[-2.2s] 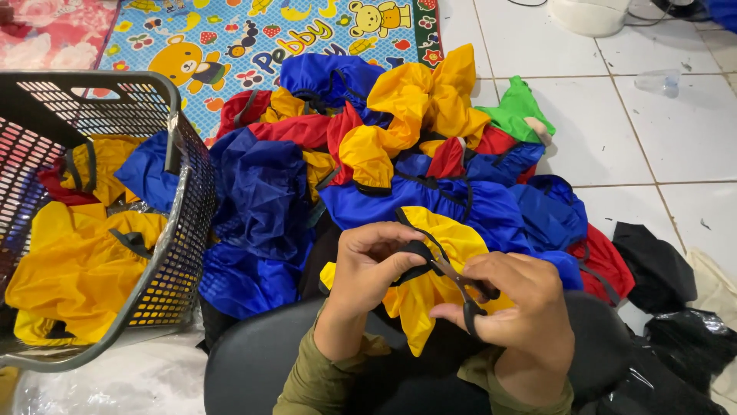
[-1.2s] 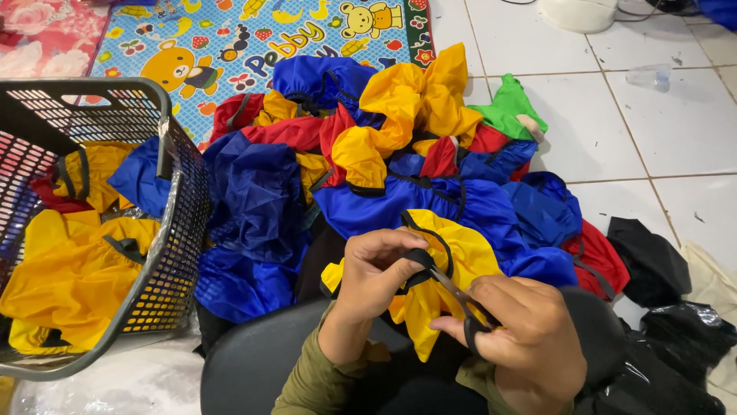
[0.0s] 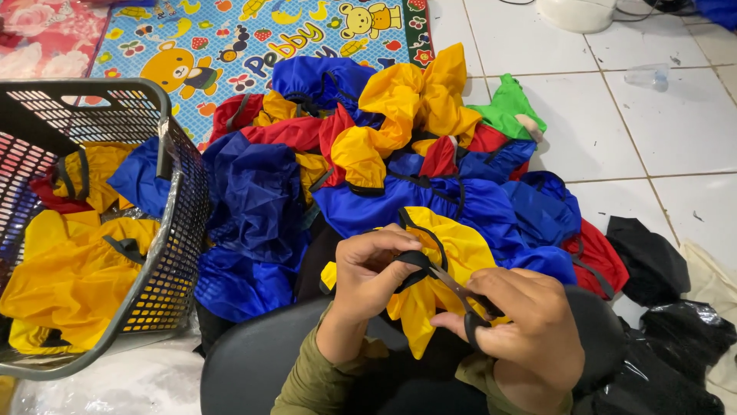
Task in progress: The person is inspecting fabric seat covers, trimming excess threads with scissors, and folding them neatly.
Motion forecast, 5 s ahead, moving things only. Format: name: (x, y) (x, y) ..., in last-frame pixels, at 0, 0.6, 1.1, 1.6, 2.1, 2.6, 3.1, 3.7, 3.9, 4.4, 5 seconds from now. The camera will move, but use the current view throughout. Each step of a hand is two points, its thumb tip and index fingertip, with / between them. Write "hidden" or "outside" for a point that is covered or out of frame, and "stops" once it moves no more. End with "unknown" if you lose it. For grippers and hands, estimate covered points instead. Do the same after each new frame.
yellow seat cover with black trim: (438, 267) (436, 266) (437, 267) (441, 256) (441, 258) (428, 291) (421, 297) (421, 291) (425, 288) (426, 304) (413, 310)
black-handled scissors: (463, 294) (465, 296) (461, 300) (463, 301) (461, 300) (461, 297) (453, 294) (447, 282) (458, 280) (480, 300) (514, 296)
left hand: (420, 265)/(418, 247) (416, 268)/(415, 250) (414, 268)/(411, 250) (420, 268)/(415, 257) (418, 263)/(412, 251) (422, 273)/(423, 256) (422, 267)/(423, 252) (415, 260)/(415, 243) (421, 264)/(423, 247) (420, 272)/(423, 264) (359, 263)/(364, 247)
right hand: (434, 328)/(468, 295) (444, 313)/(466, 302) (436, 347)/(469, 301) (437, 348)/(472, 307) (439, 346)/(471, 305) (430, 344)/(466, 294) (424, 328)/(461, 312) (427, 301)/(454, 295) (424, 317)/(462, 282) (456, 298)/(457, 273) (510, 303)/(505, 288)

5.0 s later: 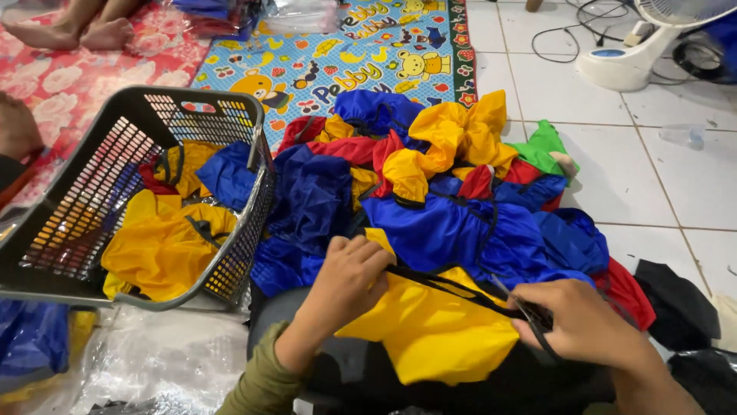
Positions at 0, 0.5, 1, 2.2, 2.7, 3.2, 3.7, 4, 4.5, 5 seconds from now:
yellow seat cover with black trim: (432, 323) (415, 326) (410, 323) (405, 319) (432, 304) (435, 215) (452, 288) (434, 320) (445, 354) (426, 312)
black-handled scissors: (524, 309) (542, 367) (423, 328) (257, 409) stops
left hand: (385, 277)/(391, 263) (386, 360)/(400, 335) (430, 350)/(433, 325) (232, 333)/(229, 326) (326, 296)/(330, 285) (179, 251)/(181, 252) (168, 278)/(151, 295) (239, 331)/(243, 297) (228, 360)/(220, 347) (227, 313)/(248, 261)
right hand: (523, 329)/(518, 314) (538, 397)/(543, 378) (428, 345)/(433, 315) (502, 319)/(486, 297) (610, 314)/(593, 282) (677, 294)/(668, 286) (712, 318)/(711, 330) (672, 355)/(647, 349) (717, 353)/(688, 323) (665, 308)/(671, 298)

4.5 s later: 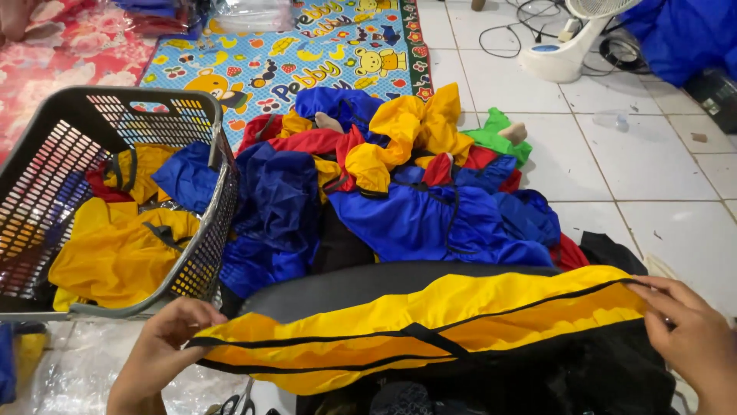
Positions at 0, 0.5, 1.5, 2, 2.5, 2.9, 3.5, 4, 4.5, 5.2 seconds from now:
yellow seat cover with black trim: (426, 329) (407, 291) (427, 274) (423, 295) (400, 301) (415, 257) (427, 289) (438, 285) (396, 310) (382, 326)
left hand: (209, 349)/(200, 336) (206, 303)/(227, 249) (206, 339)/(213, 318) (251, 375)/(241, 371) (283, 369)/(278, 357) (234, 280)/(230, 274) (294, 317)/(292, 313) (324, 307)/(312, 303) (233, 301)/(238, 300) (216, 357)/(222, 353)
right hand: (662, 316)/(638, 291) (619, 278)/(624, 270) (618, 325)/(623, 319) (584, 327)/(594, 331) (540, 307)/(531, 291) (589, 277)/(590, 257) unknown

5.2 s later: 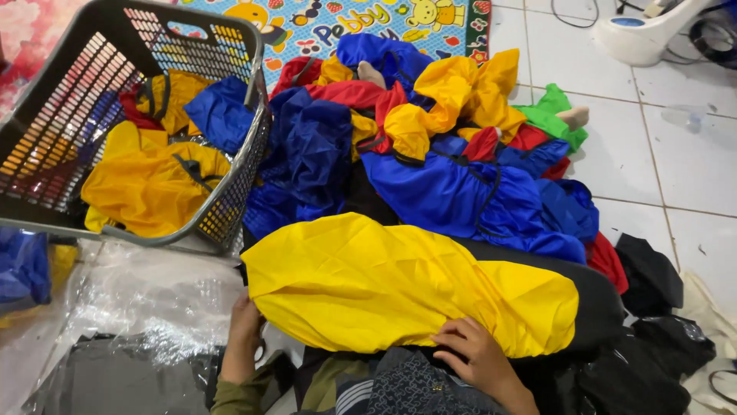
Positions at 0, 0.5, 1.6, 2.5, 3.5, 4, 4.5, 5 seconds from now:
yellow seat cover with black trim: (409, 288) (401, 290) (421, 311) (410, 312) (414, 304) (414, 304) (428, 298) (430, 283)
left hand: (243, 292)/(248, 289) (384, 249)/(379, 223) (447, 266)/(439, 268) (525, 253)/(502, 263) (509, 240)/(497, 238) (503, 250)/(486, 242) (450, 235)/(454, 213) (260, 329)/(244, 305)
right hand: (439, 353)/(438, 340) (536, 312)/(561, 314) (627, 307)/(621, 300) (608, 300)/(604, 291) (604, 293)/(604, 291) (626, 311)/(624, 315) (622, 343)/(614, 354) (544, 353)/(546, 356)

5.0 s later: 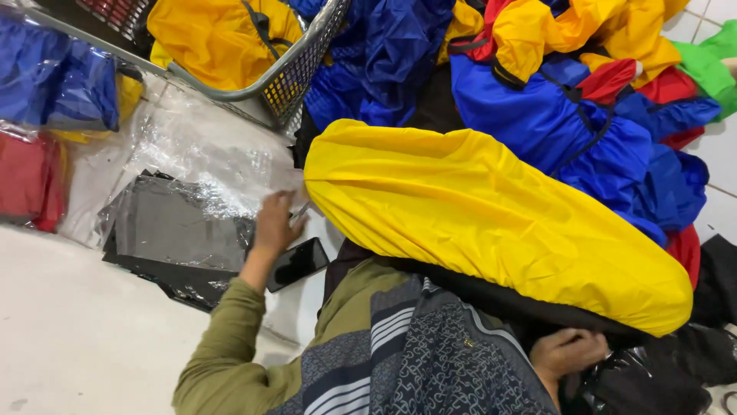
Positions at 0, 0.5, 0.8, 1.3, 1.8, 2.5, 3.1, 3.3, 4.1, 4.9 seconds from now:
yellow seat cover with black trim: (489, 225) (489, 225) (489, 225) (489, 225) (473, 228) (468, 231) (472, 230) (467, 228) (473, 237) (468, 242)
small yellowish sponge: hidden hidden hidden (482, 274) (666, 327) (529, 299) (618, 289) (708, 305) (543, 243) (504, 184)
left hand: (303, 216)/(292, 188) (332, 214)/(324, 193) (308, 199)/(302, 188) (462, 281)/(462, 261) (500, 308)/(516, 287) (481, 325)/(479, 320) (467, 266)/(476, 262) (469, 289)/(473, 279) (468, 293)/(458, 286) (466, 288)/(462, 281)
right hand: (586, 332)/(585, 335) (532, 340)/(539, 327) (546, 343)/(549, 361) (487, 294)/(506, 257) (637, 328)/(660, 329) (548, 310)/(550, 302) (622, 304)/(617, 298) (682, 303)/(695, 307) (538, 252)/(542, 254) (507, 201)/(519, 202)

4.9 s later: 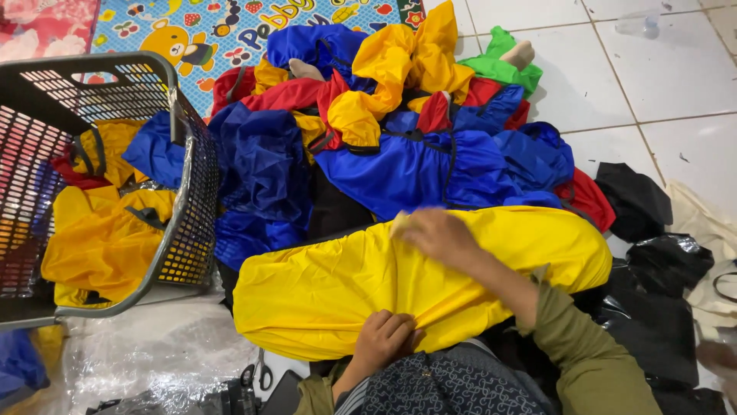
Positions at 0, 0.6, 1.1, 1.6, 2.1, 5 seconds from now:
yellow seat cover with black trim: (415, 282) (429, 264) (433, 277) (438, 272) (443, 276) (425, 281)
small yellowish sponge: (401, 225) (358, 311) (324, 340) (308, 337) (261, 361) (572, 278)
left hand: (420, 326)/(413, 322) (383, 332)/(374, 321) (379, 343)/(371, 339) (381, 339)/(375, 337) (379, 346)/(372, 344) unknown
right hand: (411, 236)/(421, 232) (368, 308)/(371, 296) (332, 328)/(336, 317) (310, 327)/(319, 311) (266, 361)/(272, 338) (561, 281)/(581, 288)

